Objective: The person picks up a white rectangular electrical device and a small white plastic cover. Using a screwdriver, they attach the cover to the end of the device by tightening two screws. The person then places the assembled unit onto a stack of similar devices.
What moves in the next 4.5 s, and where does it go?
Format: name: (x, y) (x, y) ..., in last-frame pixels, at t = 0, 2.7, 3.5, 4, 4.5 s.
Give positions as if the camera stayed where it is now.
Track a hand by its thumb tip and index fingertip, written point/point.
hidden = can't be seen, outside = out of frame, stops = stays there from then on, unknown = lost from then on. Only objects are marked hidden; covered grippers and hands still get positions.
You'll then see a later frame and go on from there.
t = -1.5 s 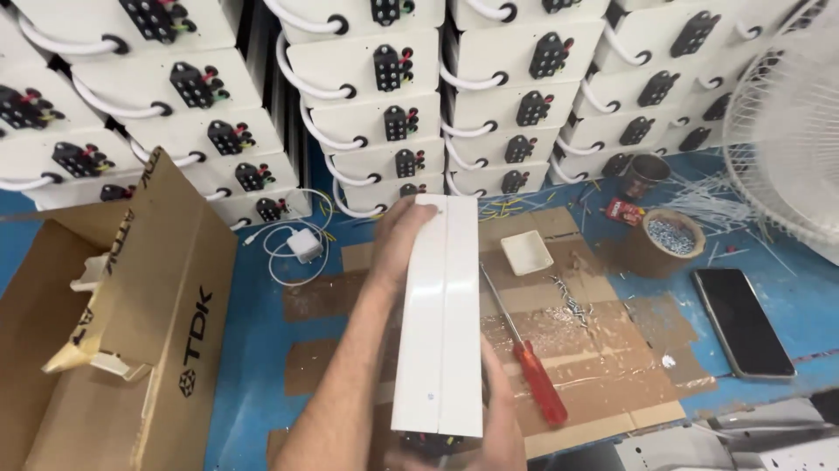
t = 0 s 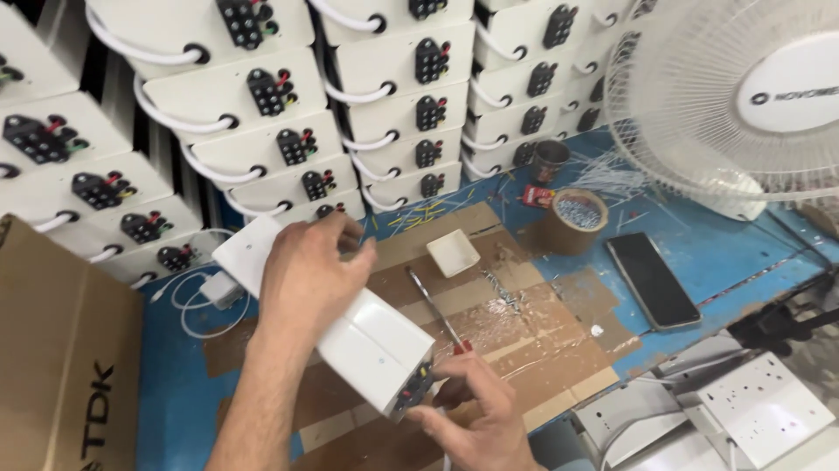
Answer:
white rectangular electrical device: (334, 314) (327, 302) (310, 310) (320, 302) (318, 301)
left hand: (370, 245)/(358, 240) outside (406, 380)/(406, 329) (405, 374)/(397, 327) (404, 373)/(397, 329)
right hand: (416, 416)/(435, 376) (438, 383)/(446, 344) (456, 377)/(465, 358) (495, 343)/(485, 337) (430, 269)/(457, 241)

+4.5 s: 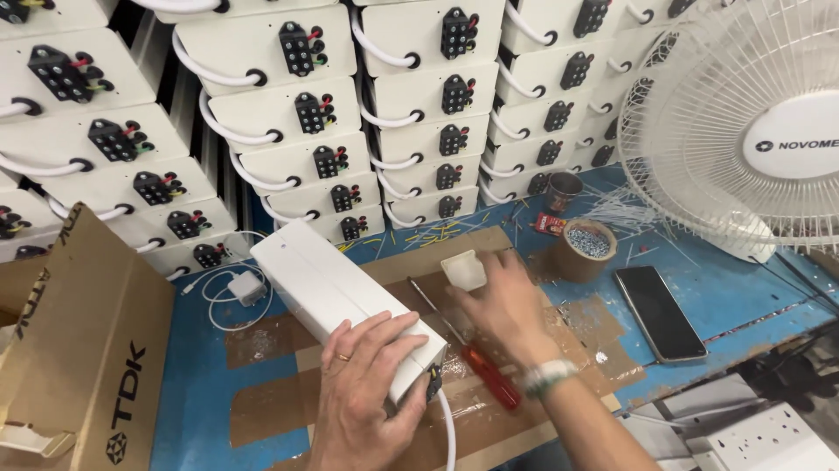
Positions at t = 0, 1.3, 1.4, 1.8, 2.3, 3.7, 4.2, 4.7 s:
white rectangular electrical device: (347, 307) (340, 288) (337, 288) (332, 288) (333, 291) (340, 288) (340, 284) (338, 296)
small white plastic cover: (463, 270) (470, 377) (482, 369) (431, 380) (431, 396) (444, 366) (437, 367) (399, 375)
left hand: (422, 386)/(420, 341) (432, 427)/(466, 347) (433, 434)/(463, 344) (438, 434)/(465, 329) (441, 436)/(467, 330) (446, 413)/(462, 319) (463, 396)/(453, 322) (439, 389)/(429, 344)
right hand: (452, 290)/(480, 265) (474, 372)/(437, 378) (505, 343)/(520, 326) (638, 316)/(688, 314) (629, 313)/(688, 313) (445, 410)/(458, 331) (432, 397)/(445, 330) (422, 382)/(436, 329)

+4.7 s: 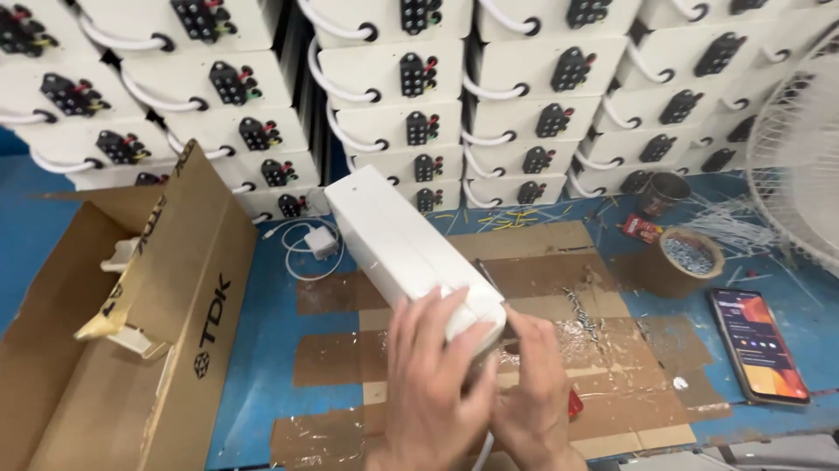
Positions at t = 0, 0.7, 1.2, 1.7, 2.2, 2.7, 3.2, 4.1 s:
small white plastic cover: (488, 334) (492, 333) (490, 335) (494, 333) (489, 329) (470, 340) (458, 347) (476, 355)
black smartphone: (759, 345) (759, 345) (759, 345) (759, 345) (759, 345) (748, 339) (740, 333) hidden
left hand: (495, 366)/(493, 318) (469, 336)/(483, 333) (462, 341)/(484, 332) (466, 330)/(490, 327) (462, 337)/(488, 325) (442, 344)/(470, 335) (437, 349)/(462, 343) (450, 355)/(475, 354)
right hand: (476, 355)/(502, 306) (467, 359)/(510, 308) (471, 364)/(507, 317) (478, 372)/(507, 318) (470, 371)/(493, 315) (465, 373)/(492, 321) (710, 351)/(800, 334) (700, 195)/(722, 175)

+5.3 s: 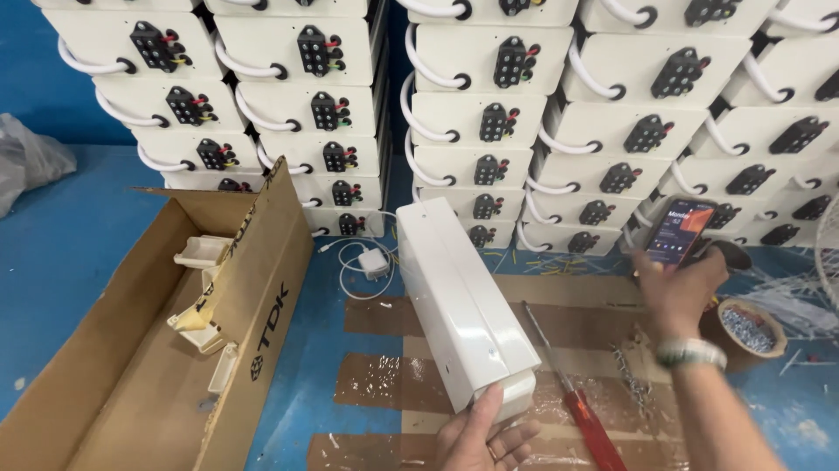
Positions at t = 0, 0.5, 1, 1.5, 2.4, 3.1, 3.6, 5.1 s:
small white plastic cover: (514, 392) (519, 390) (515, 395) (522, 387) (535, 373) (531, 379) (533, 378) (541, 437)
black smartphone: (678, 233) (679, 250) stops
left hand: (491, 388)/(504, 392) (493, 391)/(511, 385) (489, 394)/(516, 383) (502, 447)/(480, 393) (528, 407)/(565, 344) (499, 413)/(555, 357) (507, 407)/(552, 356) (542, 462)/(538, 412)
right hand: (630, 258)/(697, 248) (504, 439)/(542, 378) (485, 415)/(540, 372) (493, 420)/(546, 371) (521, 412)/(564, 349) (512, 412)/(567, 346) (514, 410)/(553, 360) (641, 405)/(652, 407)

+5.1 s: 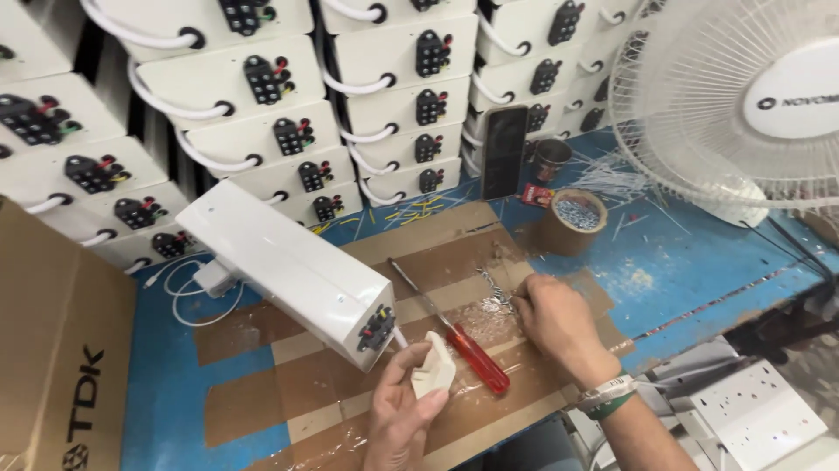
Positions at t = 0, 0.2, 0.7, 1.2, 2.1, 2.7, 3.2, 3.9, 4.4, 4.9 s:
small white plastic cover: (434, 368) (439, 386) (449, 408) (413, 425) (346, 445) (337, 443) (349, 465) stops
red-handled screwdriver: (452, 331) (452, 331) (452, 331) (453, 325) (502, 418) (499, 413) (489, 422) (503, 418) (504, 429) (501, 429)
small metal screw: hidden (515, 296) (458, 366) (420, 376) (357, 394) (371, 377) (348, 393) (368, 385) (368, 408) (363, 401)
left hand: (437, 390)/(429, 345) (432, 371)/(436, 356) (452, 379)/(447, 365) (396, 385)/(408, 384) (330, 405)/(339, 393) (313, 406)/(328, 403) (332, 399)/(341, 392) (347, 401)/(354, 395) (357, 406)/(359, 400) (347, 402)/(355, 396)
right hand: (519, 299)/(528, 297) (515, 305)/(518, 298) (470, 362)/(468, 356) (468, 344)/(477, 314) (535, 433)/(527, 401) (528, 428)/(521, 398) (514, 436)/(507, 403) (530, 441)/(520, 400) (534, 453)/(521, 412) (528, 451)/(515, 407)

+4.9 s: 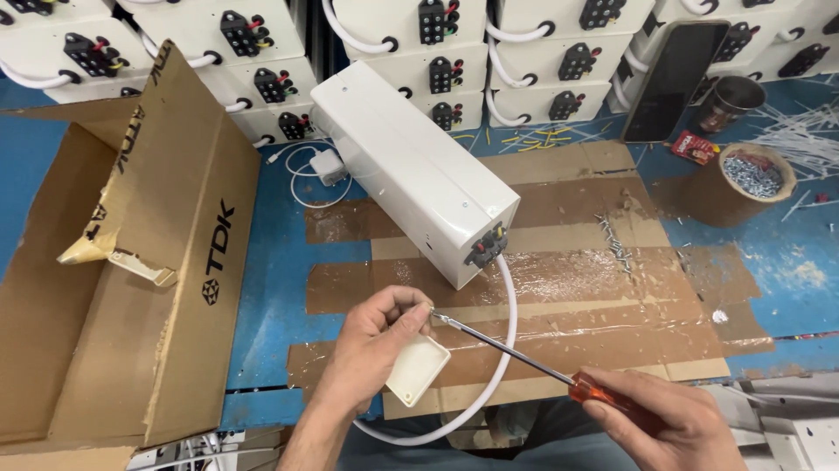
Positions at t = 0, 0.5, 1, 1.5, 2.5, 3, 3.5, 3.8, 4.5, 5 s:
small white plastic cover: (417, 370) (415, 373) (421, 378) (425, 355) (499, 318) (447, 289) (377, 311) (394, 302) (370, 334) (456, 326)
red-handled screwdriver: (570, 382) (571, 383) (564, 393) (471, 355) (559, 289) (597, 303) (608, 311) (623, 313) (643, 320) (673, 401)
small metal screw: (435, 315) (436, 316) (441, 321) (346, 248) (486, 125) (532, 154) (546, 166) (559, 164) (580, 165) (543, 271)
left hand: (422, 311)/(429, 308) (423, 314)/(429, 311) (430, 321)/(435, 316) (387, 336)/(421, 318) (481, 335)/(495, 305) (457, 294)/(487, 283) (435, 339)/(424, 320) (416, 314)/(376, 271) (385, 349)/(369, 320) (459, 336)/(471, 312)
right hand: (592, 411)/(588, 367) (593, 412)/(590, 367) (586, 402)/(576, 394) (467, 411)/(476, 351) (547, 341)/(551, 306) (586, 347)/(591, 315) (596, 351)/(605, 319) (611, 351)/(617, 320) (629, 359)/(638, 327) (701, 444)/(676, 397)

